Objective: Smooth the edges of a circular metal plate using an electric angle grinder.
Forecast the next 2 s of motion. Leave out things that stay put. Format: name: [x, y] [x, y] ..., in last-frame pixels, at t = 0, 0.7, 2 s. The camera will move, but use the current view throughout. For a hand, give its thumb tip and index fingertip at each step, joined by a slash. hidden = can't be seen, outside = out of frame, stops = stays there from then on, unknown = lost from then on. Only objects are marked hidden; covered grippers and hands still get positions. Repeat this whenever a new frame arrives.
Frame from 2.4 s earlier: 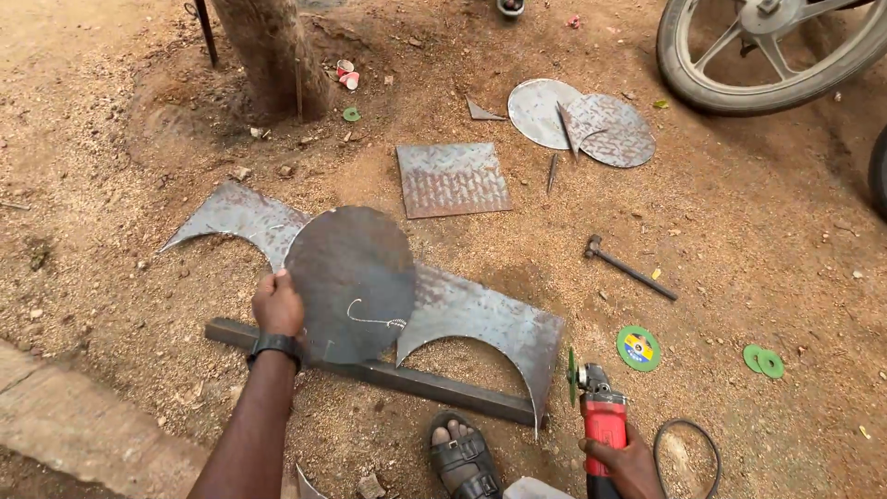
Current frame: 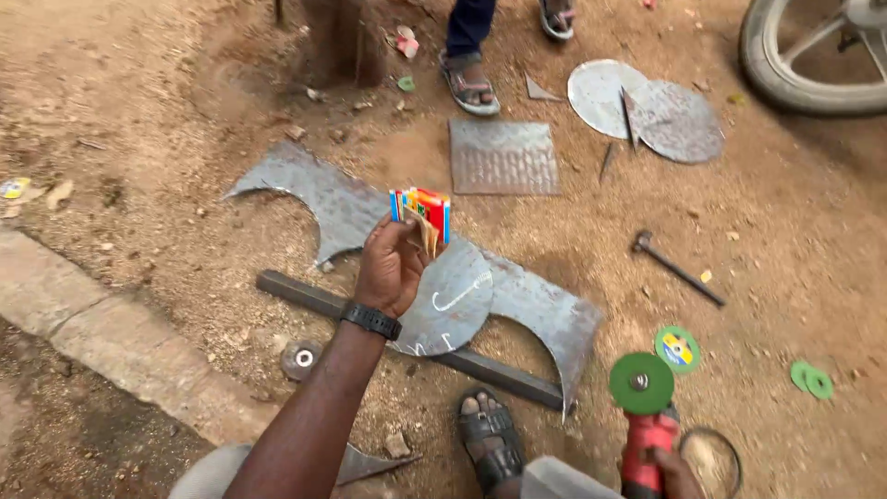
red angle grinder with green disc: hidden [683, 342] [653, 447]
small colourful packets: [423, 216] [606, 470] [518, 390]
folded tan banknote: [423, 233] hidden [501, 409]
left hand: [407, 218]/[420, 203] [584, 460]/[635, 438] [508, 387]/[515, 367]

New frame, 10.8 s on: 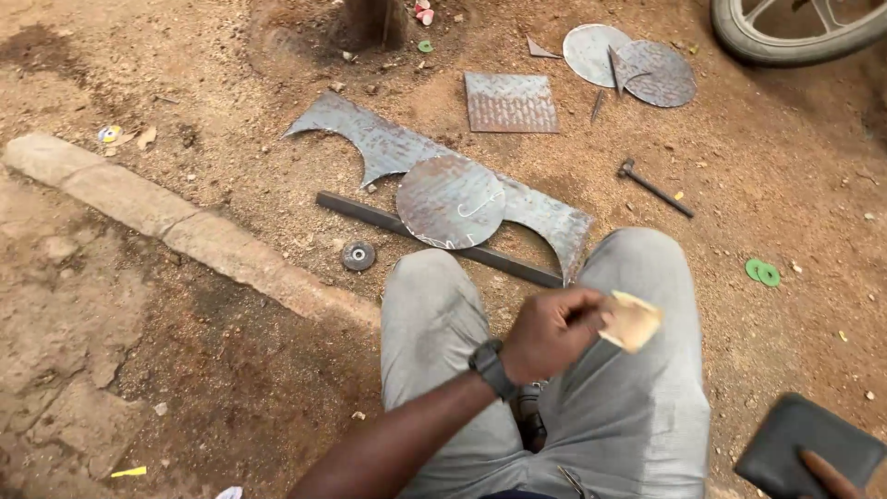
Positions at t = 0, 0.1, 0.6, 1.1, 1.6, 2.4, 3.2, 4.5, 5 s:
folded tan banknote: [628, 322] [662, 399] [579, 415] [622, 397] [605, 418] [576, 393] hidden hidden hidden
black wallet: [808, 449] [733, 415] [572, 382] [571, 422] [534, 385] [531, 373] [543, 352] hidden hidden
left hand: [602, 314]/[606, 305] [631, 383]/[633, 369] [520, 355]/[579, 375] [596, 441]/[582, 376] [548, 393]/[527, 348] [548, 389]/[520, 339] [552, 346]/[542, 317] [504, 317]/[506, 310] [438, 293]/[434, 285]
right hand: [828, 478]/[808, 436] [761, 465]/[743, 420] [595, 411]/[596, 407] [643, 394]/[624, 365] [610, 426]/[612, 419] [583, 406]/[592, 400] [613, 447]/[625, 386] unknown

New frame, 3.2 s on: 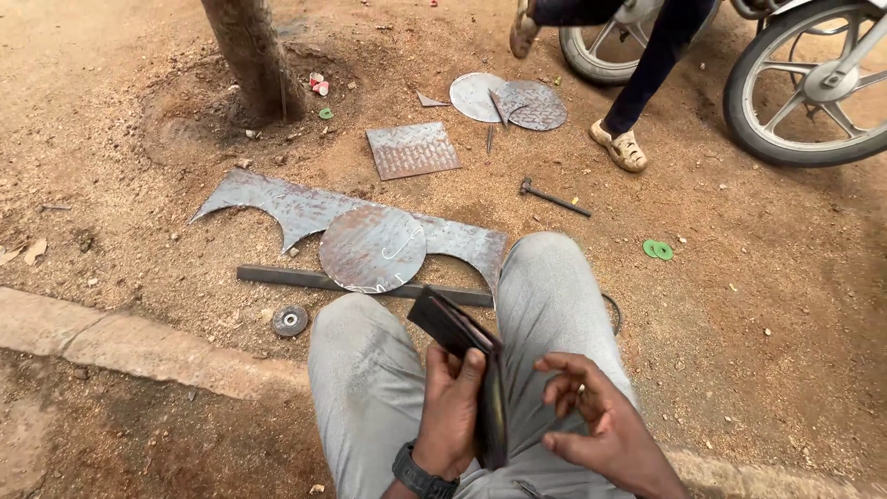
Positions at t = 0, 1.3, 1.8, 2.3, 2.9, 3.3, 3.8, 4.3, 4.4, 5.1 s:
round metal plate with chalk marks: [373, 249] [373, 249] [373, 249] [373, 249] [358, 245] [370, 222] [411, 222] stops
red angle grinder with green disc: hidden [562, 303] [562, 303] [562, 303] [551, 333] [553, 323] [554, 318] [586, 271] [571, 272] [525, 256]
left hand: [471, 354]/[463, 331] [427, 339]/[429, 332] [359, 331]/[355, 324] [339, 281]/[341, 290] [353, 288]/[357, 293] [380, 267]/[383, 271] [480, 280]/[484, 281] [558, 311]/[548, 299] [555, 315]/[551, 303] [413, 250]/[394, 231]

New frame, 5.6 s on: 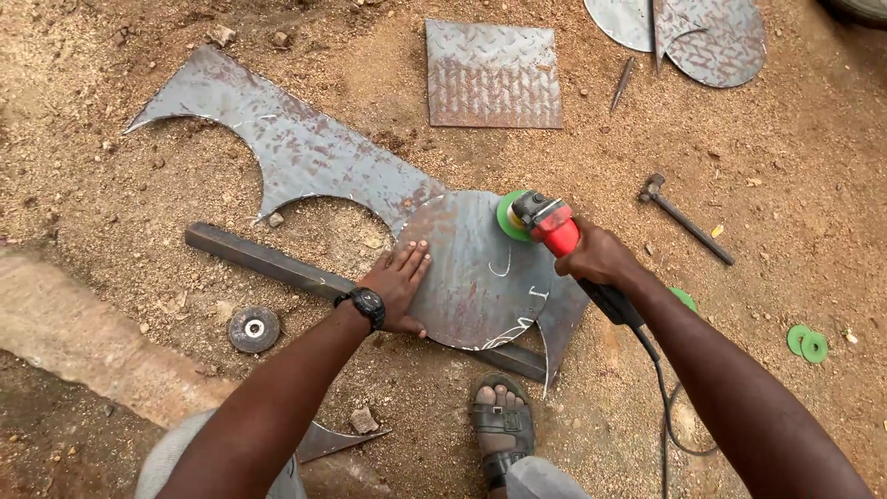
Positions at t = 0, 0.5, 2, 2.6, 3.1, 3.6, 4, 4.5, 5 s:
round metal plate with chalk marks: [471, 270] [468, 260] [495, 257] [496, 254] [494, 247] [483, 251] [493, 249] [585, 253] [601, 302]
red angle grinder with green disc: [564, 241] [581, 247] [603, 316] [590, 361] [616, 402] [631, 421] [631, 441] [645, 447] [657, 426]
left hand: [424, 336]/[426, 254] [432, 334]/[425, 256] [524, 327]/[471, 294] [470, 328]/[469, 298] [429, 265]/[405, 230] [413, 248]/[399, 253] [420, 214]/[417, 227] [530, 218]/[526, 213] [563, 255]/[556, 249]
right hand: [562, 270]/[568, 226] [577, 274]/[580, 238] [601, 346]/[613, 310] [587, 390]/[605, 342] [608, 433]/[621, 384] [612, 446]/[635, 405] [611, 467]/[635, 423] [626, 475]/[653, 430] [637, 454]/[663, 412]

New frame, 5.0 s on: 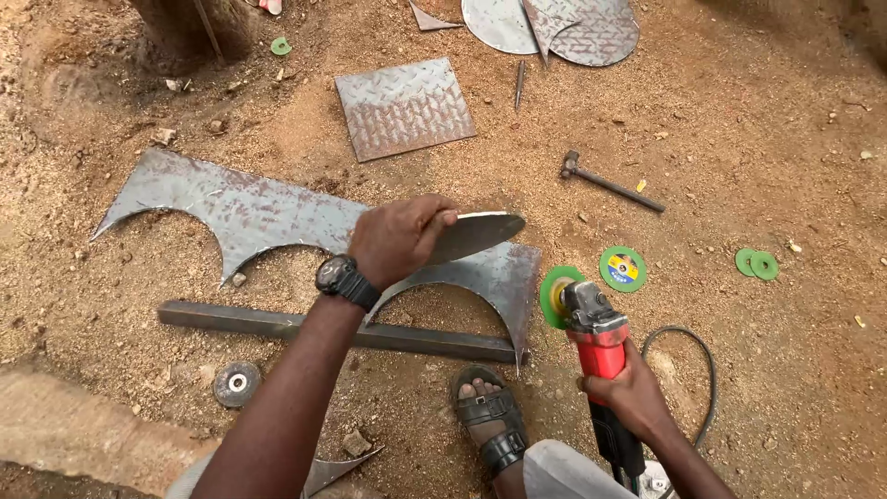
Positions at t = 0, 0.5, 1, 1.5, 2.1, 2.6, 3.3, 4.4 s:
round metal plate with chalk marks: [457, 237] [470, 247] [462, 261] [469, 263] [466, 275] [470, 279] stops
red angle grinder with green disc: [603, 359] [608, 376] [644, 386] [668, 396] [610, 325] [529, 218] [563, 239] [586, 370]
left hand: [443, 218]/[442, 217] [444, 226]/[433, 229] [540, 224]/[519, 222] [532, 208]/[521, 203] [447, 270]/[421, 229] [448, 299]/[416, 243] stops
right hand: [582, 384]/[602, 344] [583, 398]/[610, 356] [618, 404]/[640, 374] [641, 406]/[667, 383] [595, 348]/[615, 314] [535, 245]/[536, 216] [567, 264]/[566, 236] [578, 397]/[591, 361]

